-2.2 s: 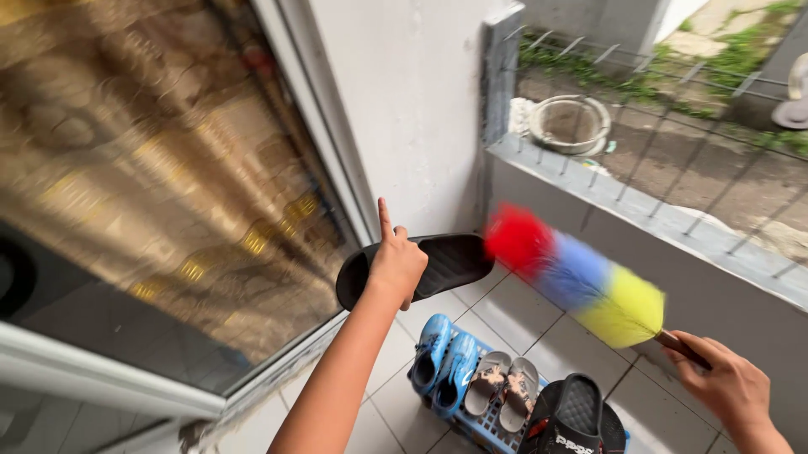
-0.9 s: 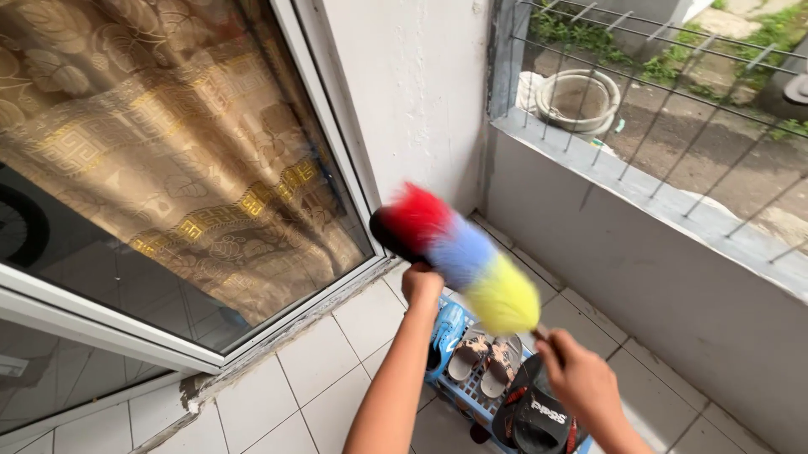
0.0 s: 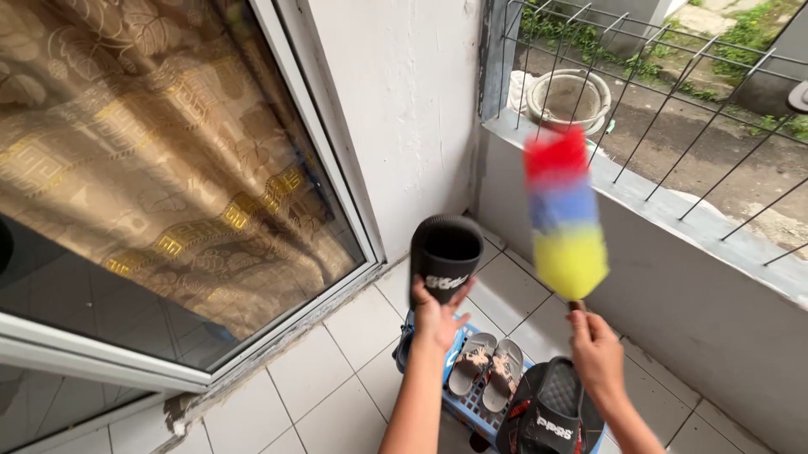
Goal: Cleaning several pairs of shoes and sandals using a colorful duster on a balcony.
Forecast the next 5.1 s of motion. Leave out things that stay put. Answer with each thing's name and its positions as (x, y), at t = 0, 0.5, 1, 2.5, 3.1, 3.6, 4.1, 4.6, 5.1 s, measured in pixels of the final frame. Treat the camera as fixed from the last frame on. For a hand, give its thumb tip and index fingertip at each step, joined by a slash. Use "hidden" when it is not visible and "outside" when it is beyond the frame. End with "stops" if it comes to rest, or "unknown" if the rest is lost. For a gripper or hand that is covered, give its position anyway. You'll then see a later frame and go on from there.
red, blue and yellow feather duster: (564, 212) (539, 220) (480, 204) (539, 233) (648, 212) (642, 184) (666, 148) (653, 104) (656, 69)
black slide sandal with white lettering: (443, 271) (443, 265) (462, 286) (482, 246) (581, 255) (602, 245) (606, 243) (590, 221) (591, 253)
left hand: (416, 276)/(452, 271) (415, 274)/(424, 280) (440, 279)/(438, 288) (462, 245)/(498, 256) (561, 256)/(604, 264) (595, 250)/(628, 246) (584, 236)/(625, 227) (676, 222)/(655, 213) (696, 179)/(667, 170)
right hand: (573, 317)/(572, 319) (570, 328)/(568, 332) (556, 292)/(561, 286) (572, 332)/(578, 331) (645, 313)/(660, 312) (650, 294)/(663, 270) (637, 260)/(651, 247) (635, 235)/(650, 222) (655, 229)/(667, 227)

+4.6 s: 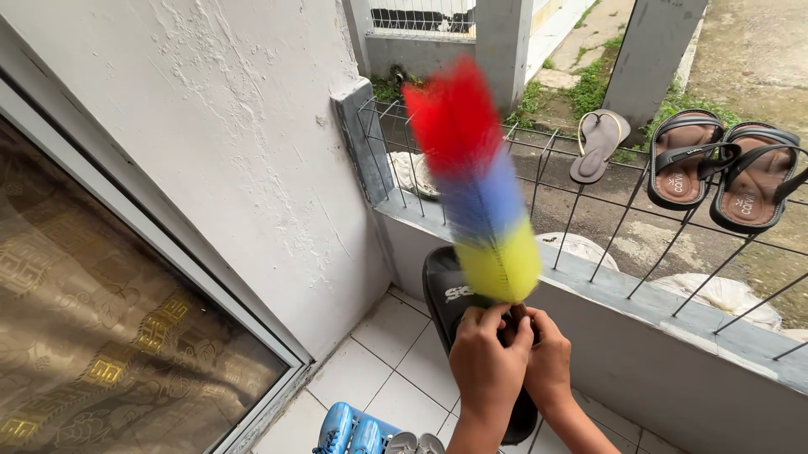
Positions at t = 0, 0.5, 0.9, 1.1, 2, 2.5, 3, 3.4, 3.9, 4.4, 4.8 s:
red, blue and yellow feather duster: (484, 204) (463, 186) (462, 171) (562, 202) (802, 176) (789, 186) (584, 294) (522, 417) outside (541, 412) (596, 422)
black slide sandal with white lettering: (462, 322) (476, 350) (582, 314) (667, 304) outside outside stops
left hand: (525, 321)/(509, 312) (524, 282)/(500, 275) (507, 272)/(495, 263) (588, 303)/(578, 294) outside/(798, 277) (786, 299)/(770, 292) (591, 419)/(578, 406) outside outside outside (534, 435)/(542, 433)
right hand: (507, 327)/(517, 310) (522, 318)/(533, 312) (621, 305)/(626, 298) (720, 301)/(730, 297) outside outside outside/(590, 444) outside outside outside outside

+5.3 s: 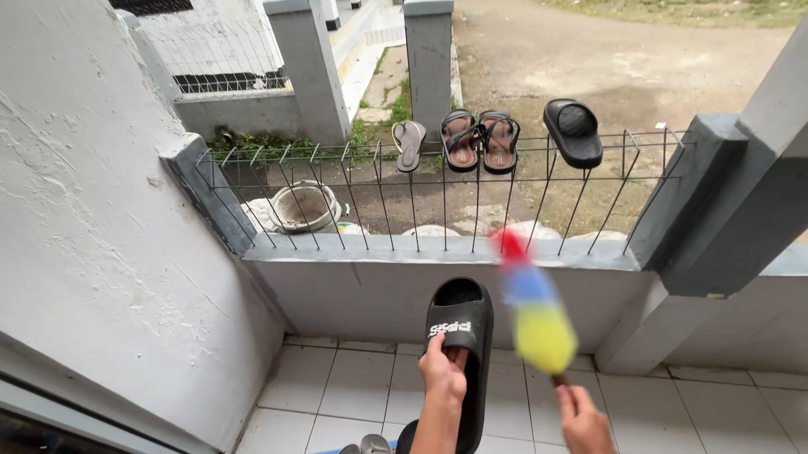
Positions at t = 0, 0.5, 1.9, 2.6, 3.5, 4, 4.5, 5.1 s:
red, blue and yellow feather duster: (533, 298) (552, 272) (398, 349) (393, 355) (377, 356) (323, 335) (243, 311) (349, 300)
black slide sandal with white lettering: (460, 353) (430, 314) (338, 345) (349, 359) (161, 417) (163, 390) (146, 333) (267, 321)
left hand: (439, 332)/(445, 328) (435, 312)/(430, 317) (228, 351)/(215, 339) (308, 363)/(318, 313) (118, 431)/(93, 393) (139, 376)/(95, 371) (177, 300)/(120, 355) (249, 316)/(191, 365)
right hand: (559, 389)/(562, 390) (574, 375)/(578, 369) (484, 407)/(477, 392) (465, 418)/(457, 403) (454, 406)/(450, 393) (402, 400)/(398, 394) (335, 372)/(336, 364) (410, 335)/(411, 335)

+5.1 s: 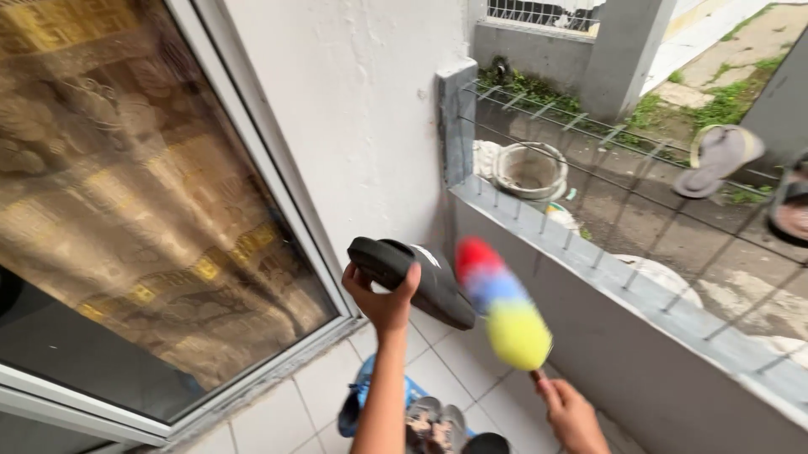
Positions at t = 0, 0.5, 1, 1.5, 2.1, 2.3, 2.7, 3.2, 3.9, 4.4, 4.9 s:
red, blue and yellow feather duster: (501, 300) (547, 242) (589, 198) (547, 151) (682, 21) outside (686, 33) (660, 36) (582, 158) (499, 371) outside
black slide sandal with white lettering: (414, 280) (522, 349) (520, 351) (544, 371) (609, 234) (634, 171) (640, 156) (644, 159) (670, 128) stops
black flip-flop with red strap: (485, 445) (485, 445) (485, 445) (485, 445) (485, 445) (485, 445) (485, 445) (485, 445) (485, 445) (485, 445) outside
left hand: (405, 264)/(348, 269) (527, 365)/(491, 294) (476, 346)/(478, 283) (493, 309)/(537, 311) (539, 243)/(513, 225) (607, 239)/(553, 209) (639, 214)/(589, 175) (639, 194)/(595, 160) (538, 292)/(500, 277) outside/(429, 453) outside
right hand: (537, 383)/(539, 382) (617, 348)/(619, 352) (641, 335)/(633, 350) (585, 330)/(565, 298) (670, 203)/(675, 191) (684, 132)/(701, 121) (676, 126)/(688, 118) (681, 132)/(690, 126) (650, 260)/(673, 286) outside outside

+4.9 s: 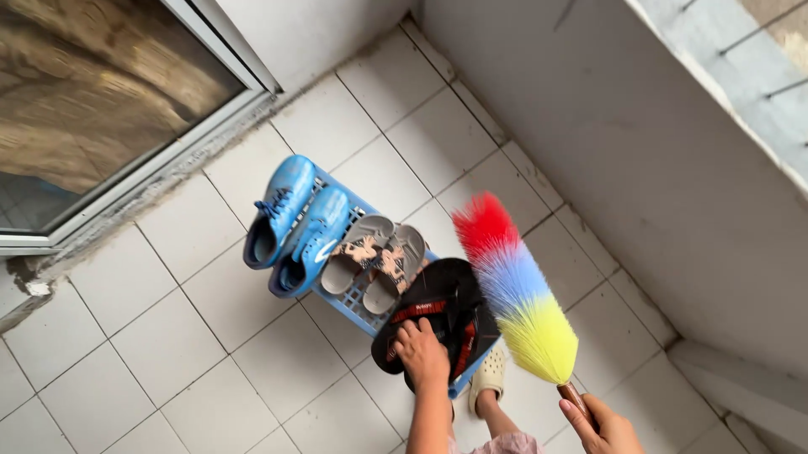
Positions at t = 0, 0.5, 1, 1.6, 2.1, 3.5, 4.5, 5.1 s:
red, blue and yellow feather duster: (514, 284) (540, 293) (715, 203) outside outside (617, 202) outside outside
black flip-flop with red strap: (423, 313) (436, 322) (579, 317) outside outside outside outside outside
left hand: (440, 346)/(423, 330) (434, 365)/(388, 333) (523, 360)/(475, 296) (663, 348)/(574, 265) (662, 383)/(770, 190) (677, 453)/(734, 267) outside outside
right hand: (567, 404)/(574, 412) (583, 420)/(588, 428) (724, 364)/(734, 343) outside outside (714, 357)/(716, 327) outside outside

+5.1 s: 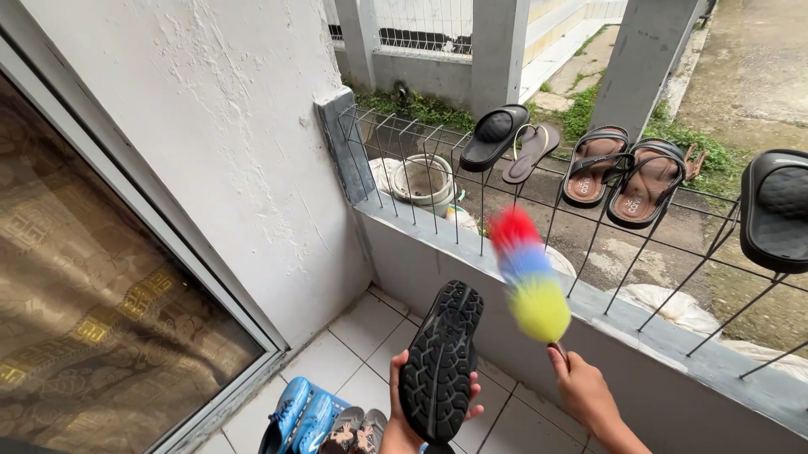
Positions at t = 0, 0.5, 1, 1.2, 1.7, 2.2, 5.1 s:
red, blue and yellow feather duster: (528, 270) (419, 296) (443, 304) (466, 265) (452, 281) (432, 233) hidden
black flip-flop with red strap: (441, 362) (417, 370) (405, 333) (408, 335) (400, 317) (420, 350) (449, 157)
left hand: (404, 348)/(465, 353) (399, 323)/(432, 316) (377, 319)/(413, 312) (384, 334)/(421, 333) (415, 331)/(401, 315) (391, 326)/(436, 363) (451, 194)/(413, 171)
right hand: (552, 350)/(564, 372) (484, 395)/(499, 398) (494, 382)/(507, 390) (503, 358)/(514, 374) (491, 362)/(488, 332) (447, 354)/(460, 345) unknown

